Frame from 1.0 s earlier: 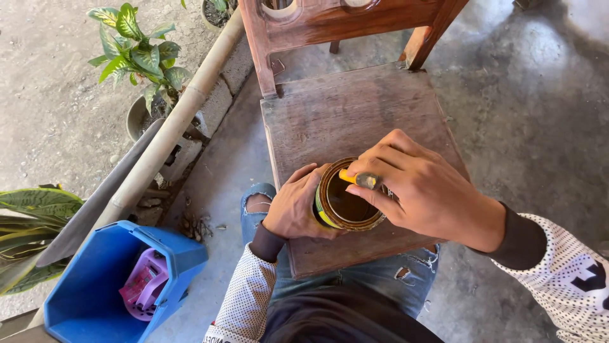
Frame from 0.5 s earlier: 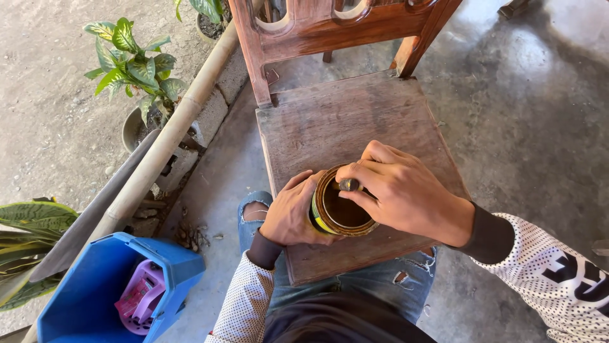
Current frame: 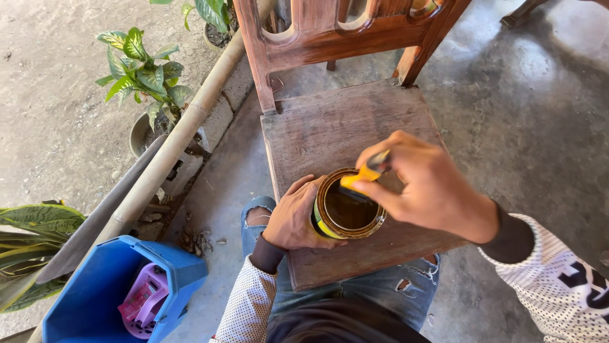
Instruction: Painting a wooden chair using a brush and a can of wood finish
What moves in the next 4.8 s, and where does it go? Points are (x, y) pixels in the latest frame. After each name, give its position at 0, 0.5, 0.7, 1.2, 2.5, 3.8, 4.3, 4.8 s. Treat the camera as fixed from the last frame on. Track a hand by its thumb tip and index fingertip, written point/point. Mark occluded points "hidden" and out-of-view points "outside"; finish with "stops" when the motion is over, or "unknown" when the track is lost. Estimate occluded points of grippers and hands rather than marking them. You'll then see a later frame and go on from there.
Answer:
yellow-handled paintbrush: (364, 174) (399, 175) (393, 178) (401, 121) (283, 102) (311, 106) (342, 82) (333, 84)
open can of wood finish: (347, 206) (348, 207) (348, 208) (352, 214) (353, 222) (356, 224) stops
left hand: (342, 242)/(331, 176) (341, 243)/(330, 178) (344, 247)/(330, 181) (344, 257)/(333, 186) (341, 262)/(333, 191) (345, 267)/(339, 195) stops
right hand: (357, 184)/(360, 170) (437, 162)/(429, 155) (421, 174)/(412, 166) (423, 119)/(416, 109) (279, 111)/(288, 114) (306, 112)/(311, 115) (337, 85)/(347, 95) (329, 86)/(340, 95)

